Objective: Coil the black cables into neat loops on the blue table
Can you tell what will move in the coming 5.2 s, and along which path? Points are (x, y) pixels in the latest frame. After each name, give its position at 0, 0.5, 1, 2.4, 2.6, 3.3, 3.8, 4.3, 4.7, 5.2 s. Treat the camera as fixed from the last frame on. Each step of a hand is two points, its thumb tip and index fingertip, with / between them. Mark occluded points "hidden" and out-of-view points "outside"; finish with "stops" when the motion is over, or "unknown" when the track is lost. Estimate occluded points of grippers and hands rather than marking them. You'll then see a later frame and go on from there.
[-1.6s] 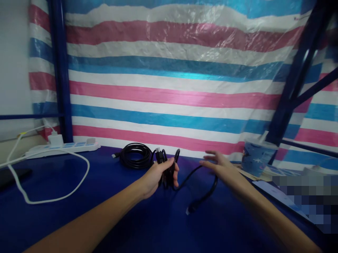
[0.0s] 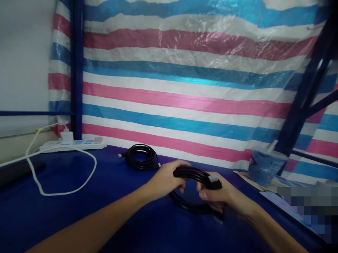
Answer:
short black HDMI cable: (195, 188) (192, 185) (205, 208) (214, 214) (202, 183) (189, 179) (185, 178) (184, 177) (189, 177) (188, 177)
left hand: (193, 180)/(191, 165) (191, 177)/(187, 189) unknown
right hand: (197, 189)/(197, 186) (193, 184)/(191, 185) (195, 200)/(193, 199) (203, 193)/(199, 194) (200, 182)/(198, 181) (194, 180)/(192, 179) (189, 176)/(186, 176) (187, 177)/(185, 176) (190, 176)/(187, 176) (189, 175)/(187, 175)

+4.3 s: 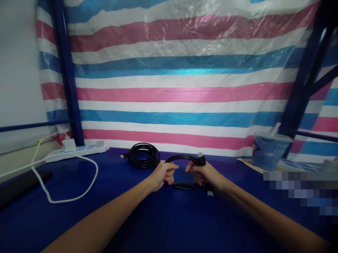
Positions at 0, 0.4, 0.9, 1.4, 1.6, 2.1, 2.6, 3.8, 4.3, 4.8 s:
short black HDMI cable: (185, 171) (188, 171) (188, 170) (188, 170) (188, 170) (189, 171) (190, 167) (144, 153) stops
left hand: (181, 166)/(167, 170) (185, 167)/(171, 171) (183, 166)/(167, 171) (184, 167)/(168, 172) (185, 167)/(169, 171) (185, 169)/(171, 172) (160, 158)/(167, 149) (133, 150)/(137, 148) (173, 157)/(173, 153) (202, 180)/(203, 174)
right hand: (190, 170)/(187, 170) (193, 169)/(190, 169) (192, 168)/(189, 168) (192, 168)/(190, 168) (193, 169)/(190, 168) (193, 170)/(190, 170) (200, 175)/(190, 173) (173, 165)/(170, 159) (193, 170)/(189, 166) (177, 170)/(168, 173)

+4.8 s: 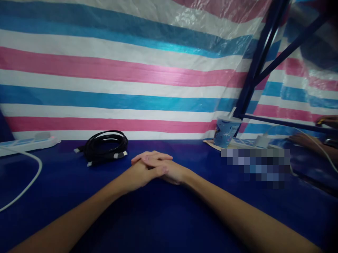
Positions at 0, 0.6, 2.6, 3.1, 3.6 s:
left hand: (168, 163)/(171, 156) (159, 147)/(168, 154) (158, 164)/(161, 165) (148, 145)/(152, 144) (154, 169)/(161, 157)

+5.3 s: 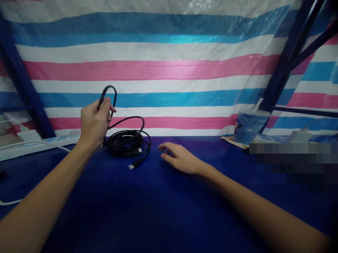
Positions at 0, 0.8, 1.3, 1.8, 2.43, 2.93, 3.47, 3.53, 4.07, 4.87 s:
short black HDMI cable: (126, 130) (175, 149) (177, 146) (173, 142) (170, 144) (163, 146) (177, 140) (179, 140) (170, 152) (174, 152)
left hand: (111, 100)/(115, 113) (157, 134)/(148, 147) (155, 135)/(154, 124) (153, 138)/(160, 144) (161, 135)/(161, 125) (160, 130)/(157, 118) (157, 132)/(167, 139) (160, 130)/(171, 140) (177, 142)/(158, 158) (171, 137)/(179, 144)
right hand: (162, 154)/(158, 148) (189, 128)/(179, 125) (177, 131)/(170, 117) (151, 170)/(146, 149) (174, 137)/(178, 123) (168, 133)/(167, 138) (181, 130)/(184, 121) (184, 130)/(189, 119) (174, 138)/(175, 135) (178, 134)/(178, 124)

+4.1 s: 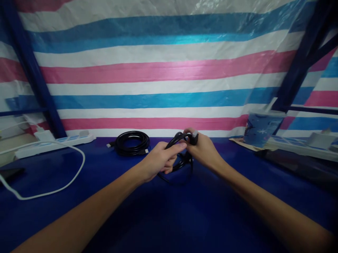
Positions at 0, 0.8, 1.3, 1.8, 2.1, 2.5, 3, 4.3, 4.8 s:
short black HDMI cable: (178, 153) (183, 153) (174, 149) (185, 137) (175, 145) (169, 139) (166, 158) (189, 134) (188, 141)
left hand: (186, 143)/(166, 159) (179, 138)/(188, 145) (179, 142)/(177, 142) unknown
right hand: (182, 139)/(182, 136) (186, 135)/(186, 124) (176, 138)/(184, 148) (193, 126)/(202, 141) (181, 136)/(183, 148) (179, 140)/(171, 143) (160, 152)/(172, 161) (197, 127)/(197, 125) (208, 136)/(209, 135)

